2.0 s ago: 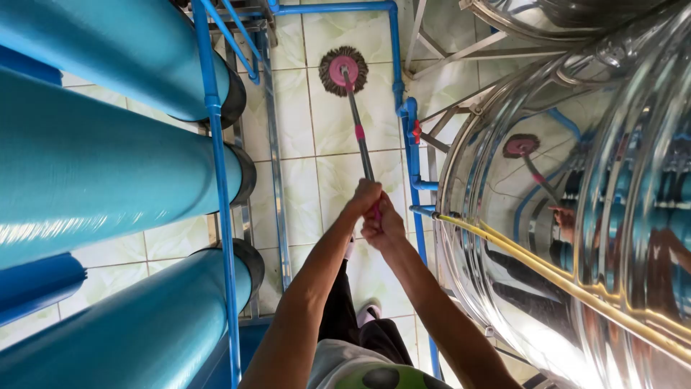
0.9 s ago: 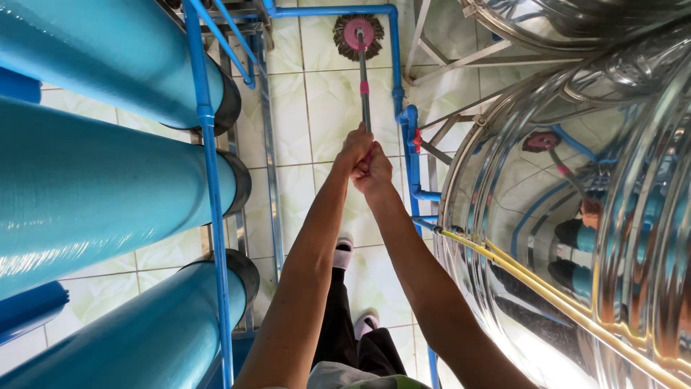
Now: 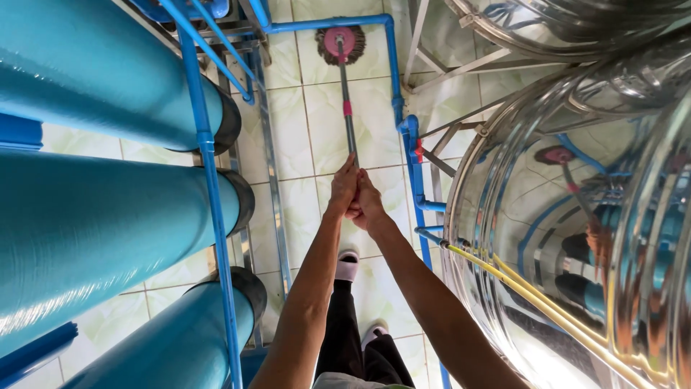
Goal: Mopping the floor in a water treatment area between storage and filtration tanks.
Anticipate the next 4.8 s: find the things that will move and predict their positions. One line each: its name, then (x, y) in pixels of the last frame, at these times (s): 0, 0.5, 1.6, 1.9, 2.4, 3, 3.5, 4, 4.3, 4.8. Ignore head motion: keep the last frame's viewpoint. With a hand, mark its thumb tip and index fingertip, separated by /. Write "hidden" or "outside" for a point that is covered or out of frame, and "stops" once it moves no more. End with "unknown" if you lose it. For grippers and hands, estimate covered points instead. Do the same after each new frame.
pink spin mop with gray handle: (348, 109) (321, 111) (313, 106) (302, 113) (291, 103) (289, 113) (280, 114) (274, 118) (270, 116) (264, 107)
left hand: (354, 167)/(352, 154) (349, 168)/(339, 155) (332, 164)/(326, 153) (326, 171)/(318, 159) (320, 160)/(313, 150) (326, 162)/(316, 158) (314, 153)/(305, 147) (302, 163)/(295, 154) (297, 159)/(291, 150) (295, 156)/(289, 148)
right hand: (364, 173)/(354, 180) (362, 181)/(356, 172) (340, 173)/(332, 177) (333, 179)/(323, 178) (328, 166)/(318, 164) (337, 169)/(326, 169) (319, 156)/(318, 167) (305, 168)/(303, 179) (302, 165)/(295, 171) (303, 165)/(293, 164)

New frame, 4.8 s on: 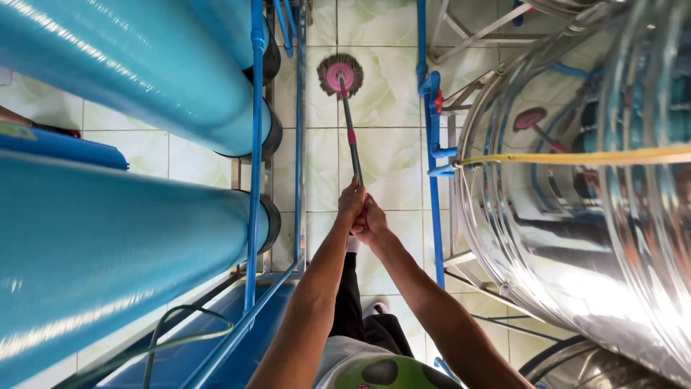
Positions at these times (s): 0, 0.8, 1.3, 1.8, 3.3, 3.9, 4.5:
pink spin mop with gray handle: (351, 136) (366, 152) (374, 149) (378, 142) (396, 151) (396, 169) (395, 159)
left hand: (363, 186)/(356, 175) (384, 185)/(386, 193) (384, 193)/(384, 199) (383, 187)/(381, 192) (399, 203)/(395, 189) (398, 222)/(393, 207) (393, 220)/(389, 204)
right hand: (369, 198)/(362, 196) (383, 193)/(384, 197) (386, 199)/(386, 195) (389, 192)/(387, 194) (402, 211)/(404, 206) (403, 230)/(401, 228) (394, 228)/(394, 220)

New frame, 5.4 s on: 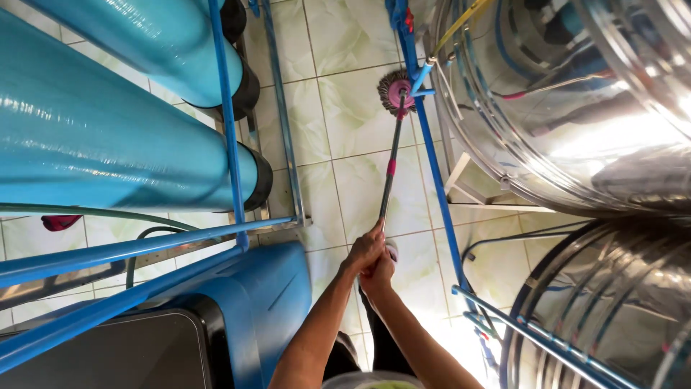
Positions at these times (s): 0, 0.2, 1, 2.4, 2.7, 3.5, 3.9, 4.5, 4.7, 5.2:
pink spin mop with gray handle: (392, 168) (387, 179) (375, 171) (377, 201) (395, 175) (384, 143) (377, 133) (361, 153) (349, 152) (328, 110)
left hand: (383, 236)/(381, 219) (376, 246)/(375, 232) (355, 231)/(356, 217) (369, 278)/(359, 274) (409, 242)/(407, 231) (407, 202)/(392, 191) (403, 185)/(389, 175) (400, 202)/(382, 194) (381, 197)/(375, 193) (365, 134)/(368, 149)
right hand: (384, 243)/(377, 249) (376, 250)/(368, 256) (354, 240)/(355, 235) (372, 287)/(364, 288) (416, 252)/(414, 242) (409, 206)/(402, 200) (406, 191)/(398, 192) (404, 207)/(396, 201) (386, 206)/(378, 197) (366, 139)/(363, 131)

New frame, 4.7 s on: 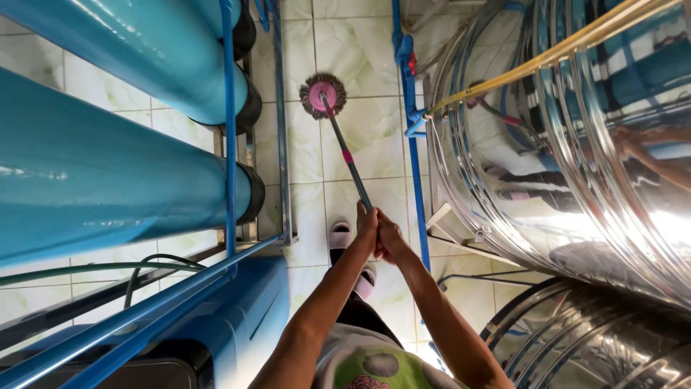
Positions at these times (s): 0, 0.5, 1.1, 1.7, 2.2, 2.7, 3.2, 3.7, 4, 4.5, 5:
pink spin mop with gray handle: (348, 157) (331, 110) (332, 146) (332, 177) (320, 187) (317, 223) (311, 199) (322, 194) (324, 203) (350, 182) (361, 194)
left hand: (376, 206)/(369, 199) (366, 138)/(368, 154) (369, 186)/(365, 188) (368, 228)/(355, 220) (344, 235)/(335, 226) (334, 285)/(324, 272) (326, 246)/(323, 243) (330, 243)/(327, 236) (330, 254)/(325, 241) (352, 230)/(349, 221) (355, 239)/(350, 234)
right hand: (380, 218)/(372, 207) (367, 147)/(364, 138) (371, 193)/(366, 185) (370, 246)/(366, 233) (341, 250)/(339, 238) (332, 301)/(331, 288) (324, 259)/(320, 250) (326, 258)/(324, 247) (326, 270)/(325, 258) (347, 243)/(348, 232) (351, 251)/(350, 242)

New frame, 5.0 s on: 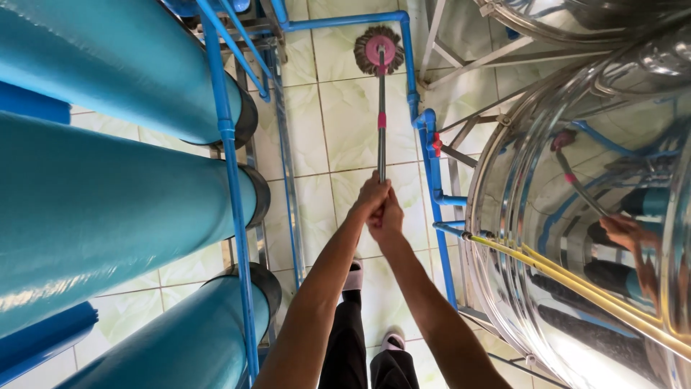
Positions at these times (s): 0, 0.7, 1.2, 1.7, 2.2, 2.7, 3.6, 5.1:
pink spin mop with gray handle: (382, 120) (383, 124) (388, 124) (383, 147) (382, 115) (385, 152) (388, 143) (392, 77)
left hand: (389, 179)/(382, 178) (390, 184)/(383, 183) (395, 185)/(387, 176) (391, 218)/(382, 201) (393, 178)/(385, 162) (395, 215)/(386, 197) (397, 201)/(387, 184) (407, 126)/(402, 114)
right hand: (389, 191)/(384, 181) (394, 191)/(388, 204) (397, 194)/(392, 190) (392, 231)/(389, 218) (396, 183)/(391, 192) (399, 223)/(391, 234) (400, 207)/(395, 223) (410, 125)/(412, 129)

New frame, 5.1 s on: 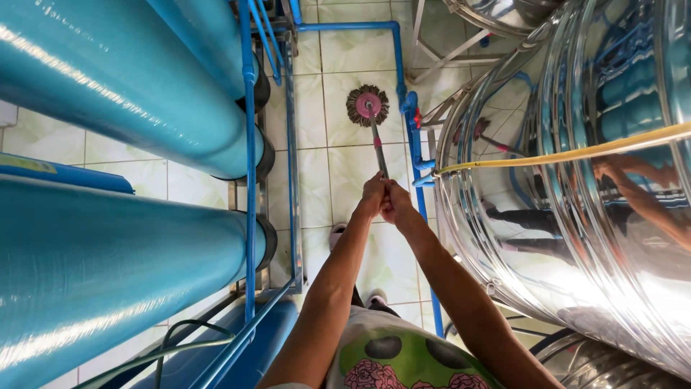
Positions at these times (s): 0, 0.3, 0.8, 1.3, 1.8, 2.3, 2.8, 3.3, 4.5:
pink spin mop with gray handle: (377, 143) (361, 170) (351, 136) (337, 152) (323, 174) (310, 132) (303, 161) (314, 159) (323, 138)
left hand: (384, 180)/(383, 170) (378, 218)/(377, 208) (367, 179)/(365, 170) (358, 193)/(362, 190) (340, 219)/(337, 211) (326, 167)/(331, 169) (324, 196)/(324, 202) (331, 177)/(336, 182) (331, 193)/(328, 182)
right hand: (386, 180)/(387, 184) (383, 219)/(379, 219) (371, 179)/(370, 180) (361, 193)/(361, 195) (344, 222)/(340, 218) (330, 170)/(328, 168) (322, 206)/(321, 205) (331, 184)/(325, 189) (333, 199)/(336, 192)

